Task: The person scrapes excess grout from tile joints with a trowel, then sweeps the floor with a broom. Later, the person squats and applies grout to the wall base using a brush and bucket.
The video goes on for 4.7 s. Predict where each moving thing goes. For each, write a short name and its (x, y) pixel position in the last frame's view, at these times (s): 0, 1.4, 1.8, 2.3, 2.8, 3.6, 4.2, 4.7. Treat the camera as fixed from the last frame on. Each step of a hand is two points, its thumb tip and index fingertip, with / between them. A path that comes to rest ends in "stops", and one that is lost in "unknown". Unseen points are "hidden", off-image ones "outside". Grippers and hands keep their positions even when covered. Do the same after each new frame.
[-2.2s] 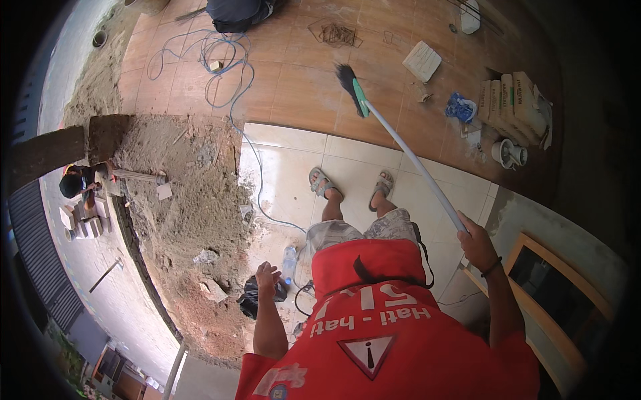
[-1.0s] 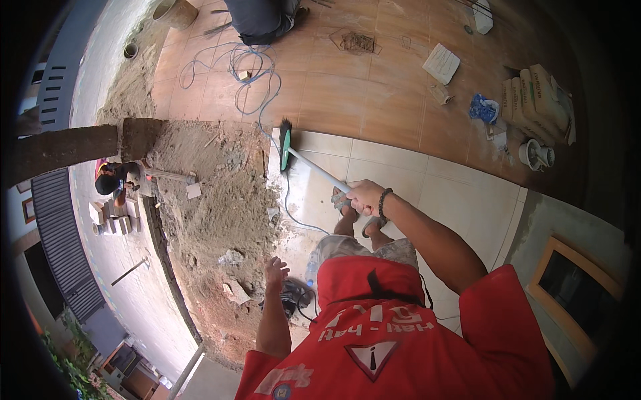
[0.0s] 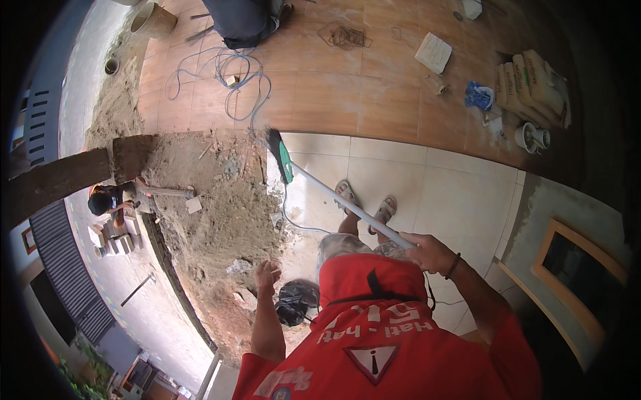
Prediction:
broom with green head and grey handle: (325, 190) (477, 224) (463, 232) (468, 221) (488, 207) (416, 251) (406, 265) (410, 264)
left hand: (268, 263)/(267, 260) (296, 209)/(295, 207) (336, 166)/(331, 164) (368, 96)/(362, 99) (413, 64)/(409, 65) (412, 142)/(416, 141) stops
right hand: (402, 253)/(393, 238) (494, 295)/(499, 288) (471, 282)/(471, 279) (469, 273)/(467, 270) (499, 254)/(492, 256) (422, 290)/(413, 292) (413, 320)/(406, 320) (414, 317)/(405, 317)

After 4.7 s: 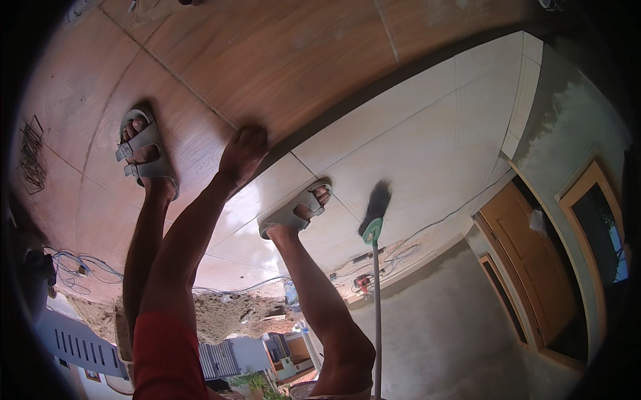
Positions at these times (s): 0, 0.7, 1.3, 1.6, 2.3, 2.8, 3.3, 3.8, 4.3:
broom with green head and grey handle: (377, 275) (375, 275) (374, 274) (372, 270) (372, 272) (371, 273) (369, 271) (430, 260) (448, 333)
left hand: (264, 150)/(264, 141) (266, 148)/(264, 144) (257, 146)/(256, 140) (256, 149)/(256, 143) (253, 157)/(261, 153) (252, 159)/(260, 155) (252, 157)/(264, 150) (153, 197)/(150, 187) (169, 375)/(161, 367)
right hand: outside outside outside (357, 397)/(354, 398) outside outside outside outside/(393, 396) (438, 367)/(444, 349)

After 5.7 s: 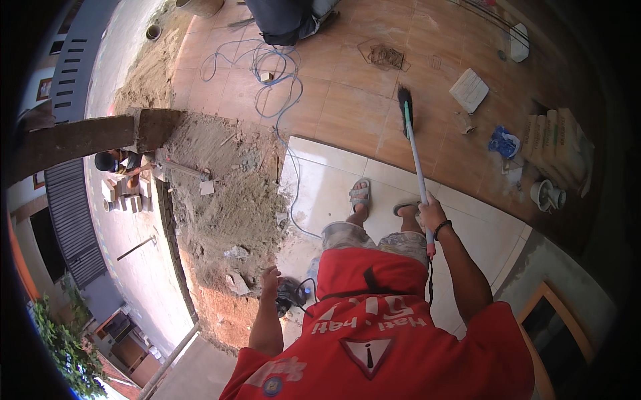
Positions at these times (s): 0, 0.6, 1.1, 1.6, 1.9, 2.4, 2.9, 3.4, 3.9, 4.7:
broom with green head and grey handle: (415, 155) (327, 131) (467, 243) (426, 232) (379, 220) (299, 206) (398, 250) (454, 285) (497, 277) (416, 325)
left hand: (276, 270)/(275, 266) (282, 287)/(282, 284) (276, 242)/(276, 239) (283, 275)/(283, 271) (291, 300)/(291, 296) (278, 312)/(277, 308) (272, 273)/(272, 267) (313, 242)/(312, 234) (362, 227)/(360, 220) (468, 187)/(466, 183)
right hand: (420, 206)/(421, 195) (363, 179)/(361, 162) (460, 277)/(460, 272) (423, 262)/(422, 259) (370, 257)/(372, 251) (296, 233)/(297, 234) (409, 320)/(413, 301) (431, 330)/(441, 320) (479, 305)/(482, 299) (404, 369)/(407, 362)

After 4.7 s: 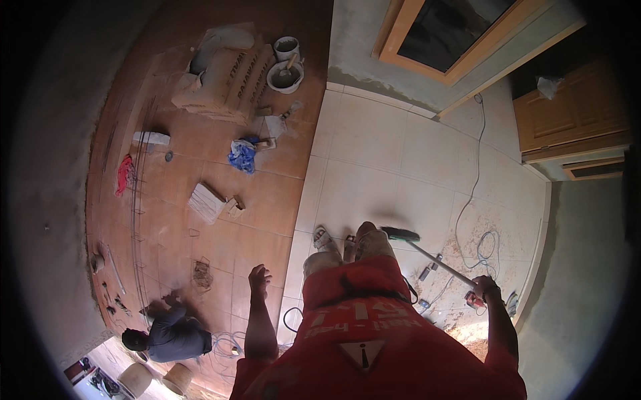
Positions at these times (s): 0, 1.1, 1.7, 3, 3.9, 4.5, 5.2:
broom with green head and grey handle: (436, 260) (431, 117) (423, 98) (423, 98) (423, 98) (423, 98) hidden
left hand: (264, 268)/(264, 264) (318, 238)/(317, 238) (254, 199)/(255, 199) (141, 189)/(144, 190) (127, 93)/(129, 96) (159, 38)/(160, 41) outside
right hand: (476, 290)/(472, 281) (461, 84)/(464, 85) (427, 90)/(423, 89) (186, 83)/(185, 88) (190, 72)/(193, 72) (198, 44)/(204, 44) (210, 32)/(209, 33)

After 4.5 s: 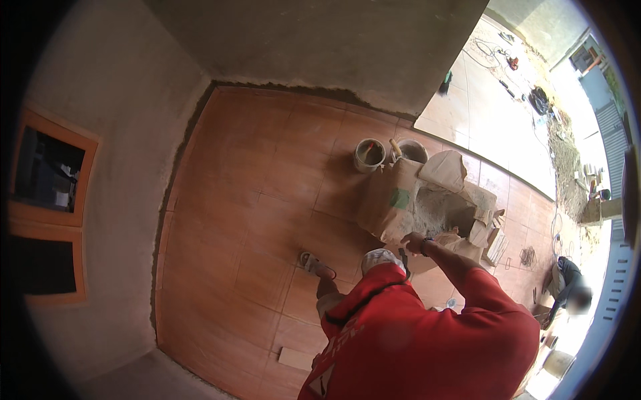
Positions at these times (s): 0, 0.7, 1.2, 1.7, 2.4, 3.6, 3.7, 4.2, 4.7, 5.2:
left hand: (317, 352)/(317, 350) (205, 224)/(207, 224) (211, 186)/(212, 189) (203, 113)/(205, 114) outside outside outside (231, 55)/(233, 57) (212, 97)/(219, 94) (234, 88)/(239, 88)
right hand: (410, 249)/(400, 245) (357, 248)/(354, 251) (348, 167)/(349, 162) (281, 184)/(287, 183) (274, 170)/(283, 172) (244, 157)/(250, 156) (249, 150)/(255, 147) (249, 203)/(254, 200) (266, 205)/(268, 200) (262, 208)/(266, 203)

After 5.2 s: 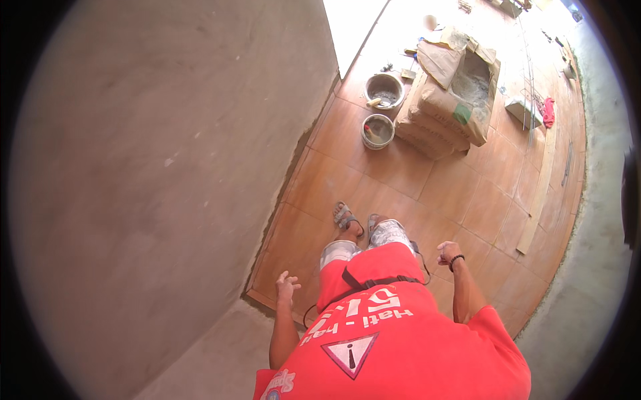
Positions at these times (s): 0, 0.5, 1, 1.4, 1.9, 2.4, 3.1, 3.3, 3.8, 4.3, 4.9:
white water bucket with brush: (378, 131) (378, 131) (378, 131) (381, 139) (392, 166) (392, 165) (412, 174) stops
grey mortar bucket with trowel: (384, 92) (384, 92) (384, 92) (384, 92) (384, 92) (385, 93) (378, 101) (369, 112) (381, 140) (448, 196) (450, 210)
left hand: (291, 279)/(285, 272) (299, 250)/(295, 244) (342, 200)/(341, 195) (348, 182)/(347, 178) (364, 113)/(359, 112) (367, 96)/(372, 99) (365, 107)/(366, 108) (351, 118)/(352, 120) (356, 143)/(355, 143) (434, 189)/(435, 185) (441, 211)/(442, 203)
right hand: (443, 252)/(438, 248) (419, 208)/(413, 208) (389, 148)/(395, 149) (391, 157)/(389, 158) (402, 184)/(399, 184) (400, 182)/(399, 180) (415, 194)/(415, 190) (411, 193)/(411, 190) (420, 195)/(429, 194) (452, 236)/(456, 228) (414, 238)/(411, 241)

